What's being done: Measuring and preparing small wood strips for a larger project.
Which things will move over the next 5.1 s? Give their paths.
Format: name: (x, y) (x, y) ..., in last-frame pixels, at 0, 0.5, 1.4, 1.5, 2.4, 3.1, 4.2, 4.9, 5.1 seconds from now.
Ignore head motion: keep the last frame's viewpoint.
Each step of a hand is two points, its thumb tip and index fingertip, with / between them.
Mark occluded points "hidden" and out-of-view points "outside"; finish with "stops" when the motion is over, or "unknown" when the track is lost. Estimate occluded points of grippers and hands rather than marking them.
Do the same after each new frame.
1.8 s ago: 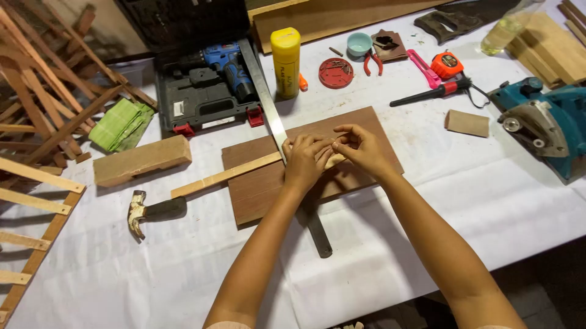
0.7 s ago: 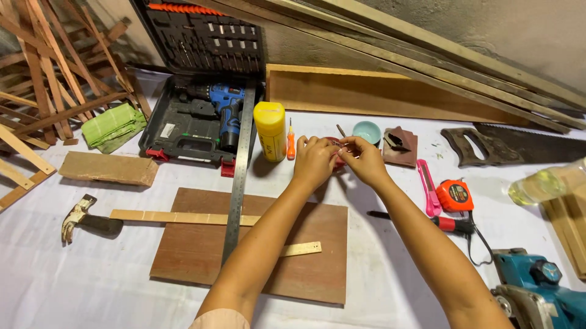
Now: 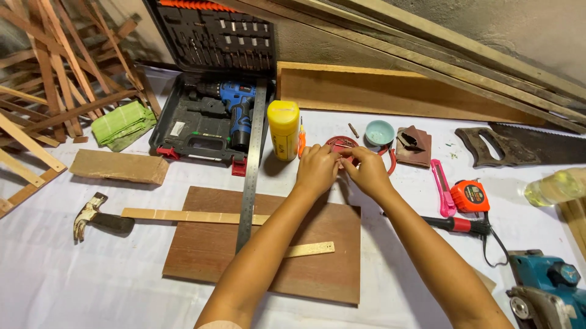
long steel ruler: (251, 175) (251, 175) (269, 210) (270, 211) (247, 223) (232, 230) (168, 237) (149, 177) (154, 167)
left hand: (339, 161)/(337, 157) (283, 206)/(282, 201) (236, 232)/(235, 199) (233, 235)/(236, 201) (220, 239)/(224, 234) (206, 254)/(197, 246) (148, 257)/(143, 237) (129, 188)/(129, 170) (132, 177)/(135, 159)
right hand: (342, 162)/(341, 151) (287, 203)/(286, 191) (237, 221)/(255, 195) (237, 224)/(256, 199) (250, 252)/(242, 229) (230, 254)/(241, 243) (151, 264)/(151, 238) (142, 191)/(144, 172) (149, 179)/(149, 161)

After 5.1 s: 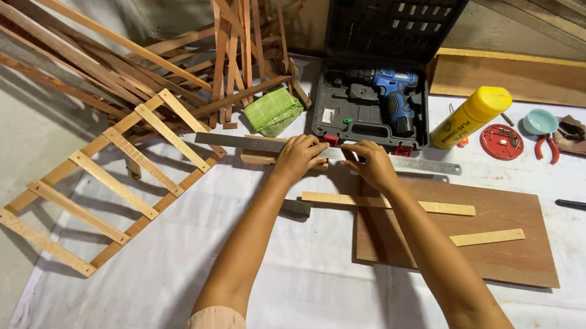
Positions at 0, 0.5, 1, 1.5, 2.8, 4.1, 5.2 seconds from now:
long steel ruler: (330, 153) (327, 153) (352, 177) stops
long pale wood strip: (388, 203) (388, 203) (388, 203) (388, 199) (382, 201) (456, 209) (451, 193)
short pale wood strip: (479, 239) (479, 239) (479, 239) (479, 239) (479, 239) (504, 253) (443, 237)
left hand: (325, 162)/(327, 144) (327, 167)/(328, 145) (346, 187)/(350, 171) (395, 209)/(394, 197) (418, 209)/(426, 199) (473, 226)/(477, 219) (391, 208)/(391, 195)
right hand: (343, 163)/(343, 146) (344, 164)/(342, 147) (367, 186)/(366, 170) (396, 200)/(396, 187) (471, 217)/(466, 207) (493, 252)/(487, 237) (435, 228)/(442, 217)

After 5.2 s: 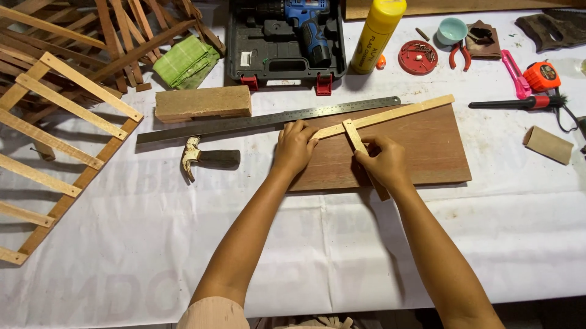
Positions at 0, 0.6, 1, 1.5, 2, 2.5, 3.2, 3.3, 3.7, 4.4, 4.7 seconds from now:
long pale wood strip: (374, 119) (379, 118) (381, 120) stops
short pale wood strip: (365, 159) (352, 162) (349, 164) (348, 166) (349, 167) (348, 167) (322, 169) (320, 170) (316, 172) (318, 171) (309, 165)
left hand: (318, 142)/(317, 129) (331, 135)/(331, 122) (331, 134)/(330, 123) (302, 118)/(313, 108) (321, 134)/(323, 122) (305, 141)/(312, 121) (305, 138)/(303, 129) (304, 138)/(303, 130) (305, 132)/(305, 127) (306, 129)/(304, 120) (323, 119)/(323, 113)
right hand: (357, 152)/(364, 141) (344, 155)/(351, 144) (343, 158)/(342, 133) (339, 156)/(342, 134) (339, 157)/(343, 133) (339, 158)/(342, 133) (313, 158)/(317, 135) (311, 160)/(316, 136) (306, 159)/(314, 137) (312, 157)/(326, 131) (347, 148)/(356, 129)

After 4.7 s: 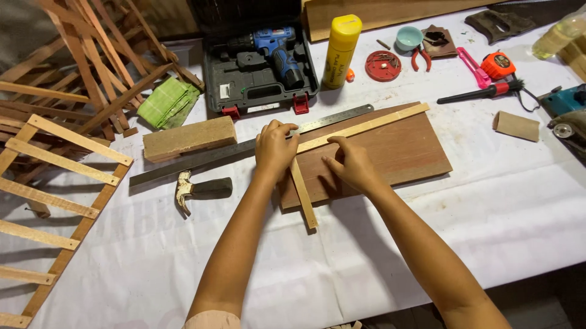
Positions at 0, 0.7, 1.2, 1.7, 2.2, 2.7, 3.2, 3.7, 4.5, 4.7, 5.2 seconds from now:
left hand: (297, 136)/(296, 130) (386, 93)/(385, 89) (381, 65)/(381, 62) (369, 70)/(370, 69) (372, 71)/(373, 69) (362, 73)/(365, 70) (370, 71)/(373, 69) (369, 70)/(372, 68) (361, 71)/(365, 59) (354, 73)/(357, 67) (354, 77)/(359, 75)
right hand: (324, 159)/(329, 140) (415, 93)/(414, 82) (401, 54)/(398, 49) (382, 70)/(380, 69) (390, 65)/(387, 65) (387, 63)/(386, 61) (391, 70)/(390, 65) (393, 64)/(390, 62) (385, 73)/(383, 68) (384, 70)/(383, 67) (376, 74)/(373, 69)

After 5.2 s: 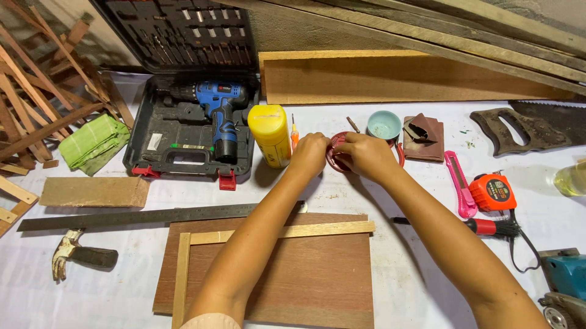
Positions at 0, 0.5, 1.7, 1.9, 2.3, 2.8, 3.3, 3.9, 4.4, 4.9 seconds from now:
small nail: hidden hidden (301, 228) (252, 254) (191, 252) (183, 248) (187, 241) (184, 243) (180, 247) (179, 246)
left hand: (322, 150)/(330, 148) (321, 152)/(331, 147) (296, 231)/(298, 221) (248, 257)/(251, 247) (168, 253)/(174, 241) (183, 258)/(188, 237) (189, 257)/(193, 234) (190, 254)/(194, 232) (180, 258)/(194, 236) (181, 255)/(187, 237)
right hand: (339, 159)/(338, 152) (333, 152)/(341, 154) (301, 238)/(303, 220) (253, 265)/(250, 244) (197, 262)/(193, 249) (189, 247)/(189, 241) (190, 243)/(192, 238) (184, 248)/(183, 242) (179, 251)/(178, 248) (181, 251)/(184, 242)

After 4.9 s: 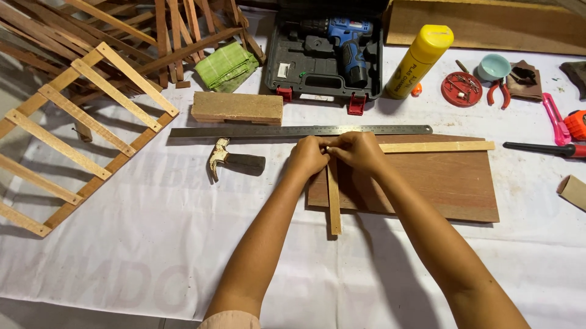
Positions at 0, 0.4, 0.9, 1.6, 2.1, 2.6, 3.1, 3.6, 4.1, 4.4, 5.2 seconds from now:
claw hammer with black handle: (235, 163) (235, 163) (235, 163) (235, 163) (224, 149) (231, 152) (312, 134) (353, 144) (349, 149) (349, 144) (357, 141)
left hand: (328, 155)/(330, 142) (330, 158)/(331, 146) (330, 158)/(330, 148) (251, 140)/(250, 128) (220, 145)/(225, 137) (220, 139)/(222, 142) (298, 129)/(304, 119) (331, 162)/(329, 147) (338, 163)/(329, 147) stops
right hand: (332, 150)/(332, 144) (332, 148)/(335, 146) (331, 150)/(335, 150) (265, 127)/(271, 127) (227, 159)/(223, 142) (233, 164)/(226, 145) (310, 147)/(312, 132) (349, 154)/(355, 140) (345, 157)/(351, 143) (344, 154)/(352, 142) (350, 150)/(357, 137)

